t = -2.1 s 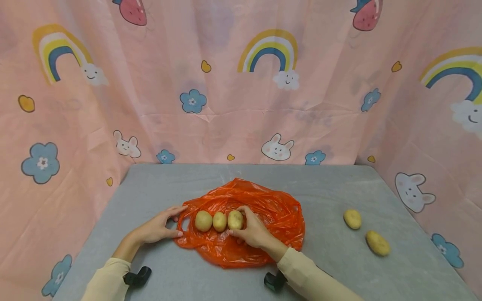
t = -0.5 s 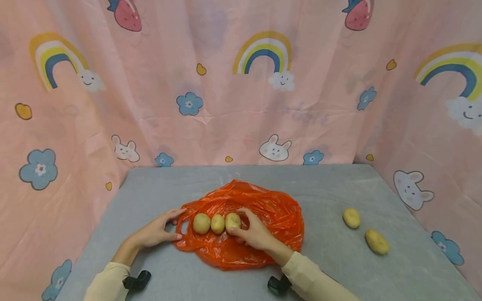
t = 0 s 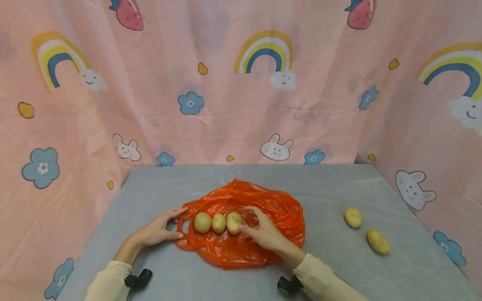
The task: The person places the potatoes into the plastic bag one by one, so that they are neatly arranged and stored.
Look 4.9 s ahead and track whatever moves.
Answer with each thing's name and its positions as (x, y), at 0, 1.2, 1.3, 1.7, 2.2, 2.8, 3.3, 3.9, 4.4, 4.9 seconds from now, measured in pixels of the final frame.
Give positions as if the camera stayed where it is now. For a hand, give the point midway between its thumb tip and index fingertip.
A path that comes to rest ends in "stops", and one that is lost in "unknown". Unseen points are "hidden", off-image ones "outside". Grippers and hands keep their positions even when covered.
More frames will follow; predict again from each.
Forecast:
right hand: (247, 216) (282, 210) (287, 207) (305, 201) (321, 201) (332, 197) (344, 198) (352, 200) (354, 210) (355, 214)

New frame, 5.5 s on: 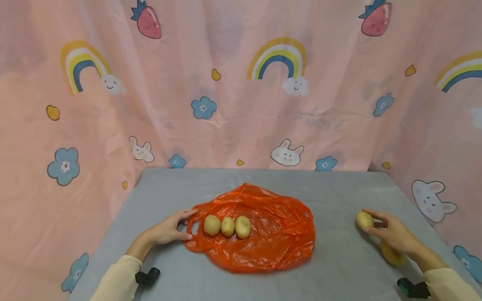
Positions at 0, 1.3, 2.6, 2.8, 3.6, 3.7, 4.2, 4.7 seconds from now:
small yellow potato: (364, 221) (331, 211) (302, 216) (301, 217) (285, 219) (281, 219) (267, 225) (260, 227)
right hand: (367, 218) (335, 210) (306, 214) (305, 215) (291, 218) (287, 218) (272, 222) (266, 225)

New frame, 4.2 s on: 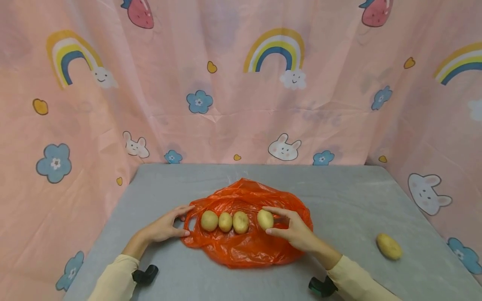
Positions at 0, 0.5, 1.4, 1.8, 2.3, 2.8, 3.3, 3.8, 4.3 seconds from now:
right hand: (270, 218) (263, 220) (261, 219) (261, 220) (261, 221) (261, 221) (266, 216) (276, 210) (294, 208)

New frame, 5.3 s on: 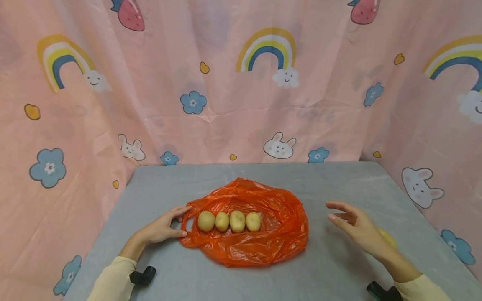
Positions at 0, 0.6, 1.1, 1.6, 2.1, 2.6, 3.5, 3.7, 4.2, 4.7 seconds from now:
large oblong yellow potato: (386, 239) (386, 239) (386, 239) (386, 239) (383, 240) (382, 239) (344, 220) (334, 215) (309, 206) (279, 212)
right hand: (332, 208) (357, 212) (373, 214) (381, 220) (378, 233) (379, 235) (342, 216) (332, 210) (308, 202) (280, 209)

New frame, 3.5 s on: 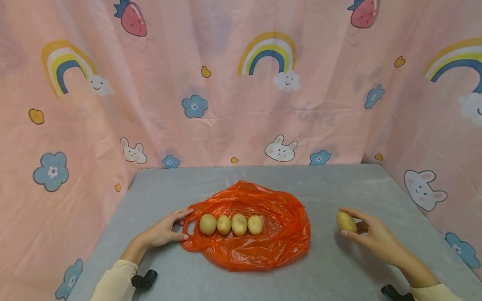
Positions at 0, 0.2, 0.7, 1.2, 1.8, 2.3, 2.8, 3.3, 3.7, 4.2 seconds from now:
large oblong yellow potato: (346, 223) (336, 218) (311, 209) (281, 215) (275, 218) (271, 222) stops
right hand: (345, 219) (335, 213) (310, 205) (282, 212) (276, 214) (273, 219) (272, 221) stops

